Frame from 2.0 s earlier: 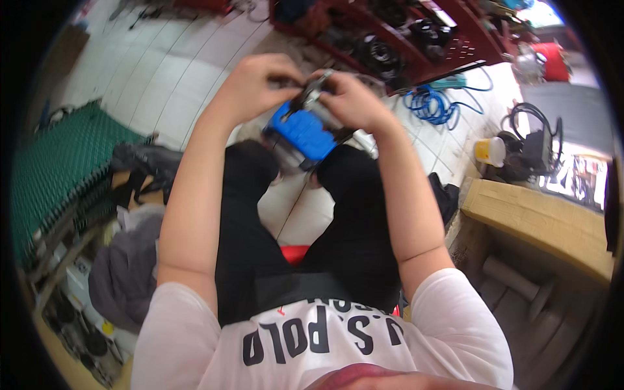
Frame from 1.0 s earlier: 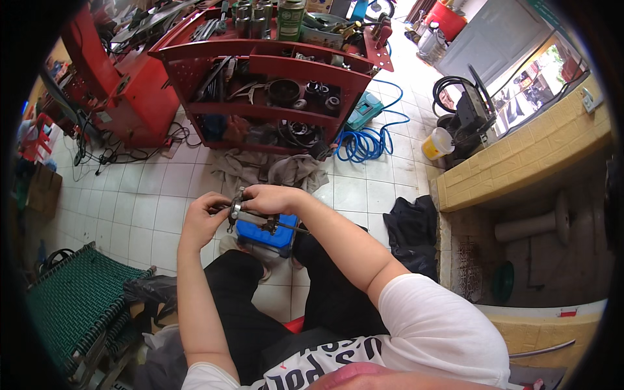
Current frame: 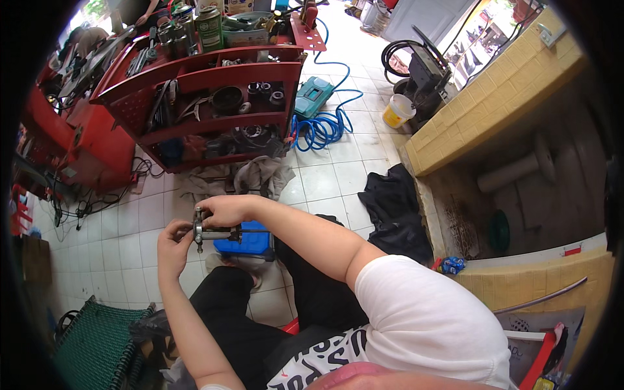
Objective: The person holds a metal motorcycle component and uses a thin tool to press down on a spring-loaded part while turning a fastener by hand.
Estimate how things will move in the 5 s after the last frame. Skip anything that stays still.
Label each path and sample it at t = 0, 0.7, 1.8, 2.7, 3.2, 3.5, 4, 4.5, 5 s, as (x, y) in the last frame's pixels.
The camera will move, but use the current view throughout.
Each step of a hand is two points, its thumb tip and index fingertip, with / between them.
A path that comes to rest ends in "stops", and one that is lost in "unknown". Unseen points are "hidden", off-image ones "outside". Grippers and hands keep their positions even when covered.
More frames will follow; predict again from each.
metal shaft assembly with bearing puller: (214, 233) (213, 233) (217, 230) (214, 233) (211, 233) (212, 231) (211, 233) (210, 230) (213, 220)
left hand: (194, 233)/(193, 228) (193, 231)/(192, 226) (196, 229)/(195, 227) (200, 230)/(202, 232) (200, 231)/(202, 234) (203, 228)/(204, 232) (202, 226)/(205, 232) (202, 225)/(206, 228) (196, 219)/(199, 220)
right hand: (203, 227)/(201, 220) (204, 228)/(201, 220) (207, 226)/(208, 217) (210, 224)/(207, 211) (210, 223)/(206, 213) (213, 221)/(208, 211) (212, 221)/(208, 212) (213, 218)/(209, 210) (212, 210)/(209, 200)

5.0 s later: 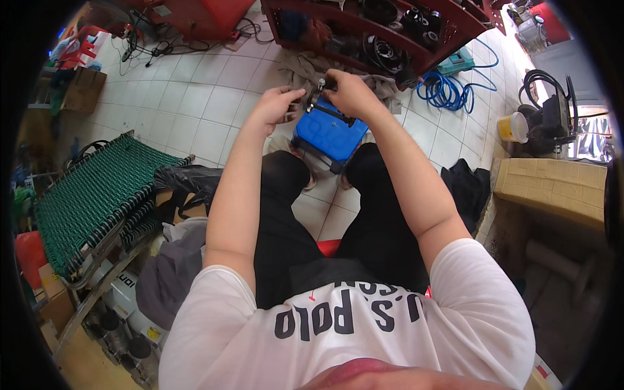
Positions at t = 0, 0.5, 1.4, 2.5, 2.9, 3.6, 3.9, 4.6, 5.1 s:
metal shaft assembly with bearing puller: (320, 103) (326, 98) (318, 94) (299, 84) (286, 67) (297, 61) (281, 109) (291, 127) (293, 128)
left hand: (303, 92)/(303, 96) (307, 75)/(310, 83) (307, 77)/(320, 78) (288, 69)/(303, 67) (296, 81)/(279, 47) (291, 78)/(282, 50) (282, 89)/(297, 90) (294, 120)/(309, 120) (303, 121)/(310, 125)
right hand: (325, 93)/(326, 82) (323, 87)/(325, 79) (316, 76)/(313, 74) (335, 72)/(334, 69) (335, 126)/(339, 115) (331, 106)/(335, 106) (332, 32)/(329, 27) (320, 113)/(313, 103) (327, 116)/(319, 109)

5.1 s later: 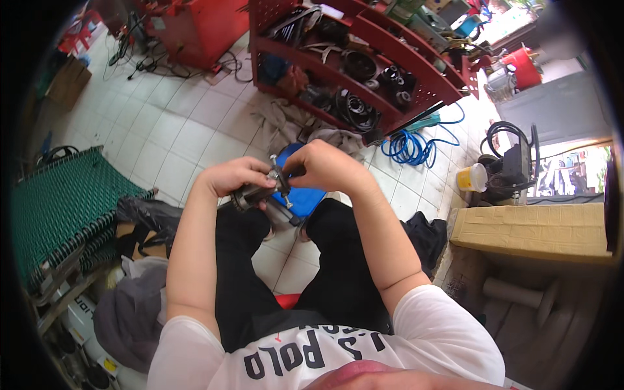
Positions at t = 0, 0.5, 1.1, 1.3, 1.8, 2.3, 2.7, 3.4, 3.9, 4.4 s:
metal shaft assembly with bearing puller: (261, 189) (268, 183) (268, 167) (273, 159) stops
left hand: (272, 184)/(277, 186) (281, 175)/(282, 181) (276, 144)/(284, 158) (272, 134)/(287, 146) (275, 134)/(290, 143) stops
right hand: (296, 181)/(288, 173) (301, 177)/(292, 167) (297, 165)/(289, 143) (286, 148)/(286, 130) (286, 143)/(288, 131) (286, 144)/(285, 119) (287, 141)/(288, 123) (289, 144)/(290, 129) (283, 141)/(286, 129) (284, 139)/(288, 127)

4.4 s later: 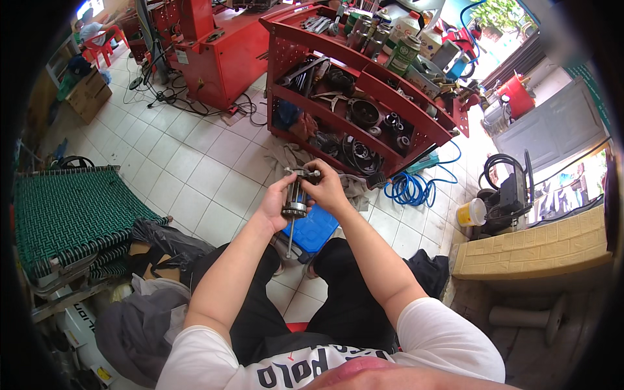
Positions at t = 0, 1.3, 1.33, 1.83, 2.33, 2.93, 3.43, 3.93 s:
left hand: (293, 173)/(309, 181) (299, 183)/(301, 189) (298, 184)/(300, 189) (300, 184)/(298, 189) (302, 181)/(303, 184) stops

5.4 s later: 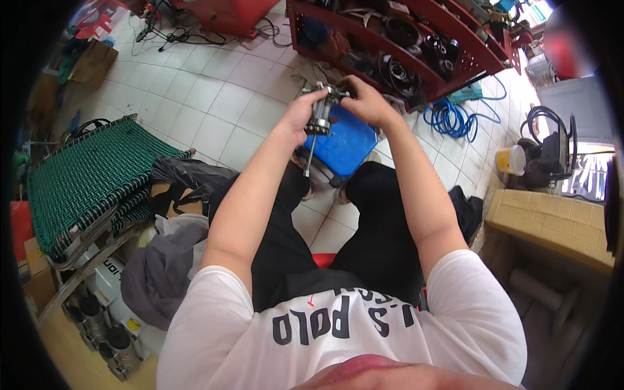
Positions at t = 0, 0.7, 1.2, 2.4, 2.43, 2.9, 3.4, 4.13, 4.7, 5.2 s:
metal shaft assembly with bearing puller: (321, 109) (319, 106) (314, 104) (313, 101) (313, 103) (318, 131) (330, 141) (331, 141) (323, 136) (322, 125)
small steel bolt: hidden hidden hidden (360, 63) (361, 65) (359, 106) hidden hidden hidden hidden
left hand: (326, 90)/(335, 100) (319, 85)/(330, 94) (316, 83)/(327, 91) (320, 82)/(325, 91) (323, 84)/(327, 92) (327, 103)/(341, 119) (345, 120)/(348, 137) (348, 123)/(349, 137) (340, 107)/(344, 121) (324, 88)/(331, 96)
right hand: (344, 100)/(339, 84) (357, 134)/(366, 125) (363, 135)/(379, 125) (364, 62)/(362, 59) (364, 66)/(363, 62) (360, 109)/(359, 102) (358, 126)/(355, 121) (363, 125)/(353, 119) (343, 119)/(341, 106) (326, 96)/(331, 85)

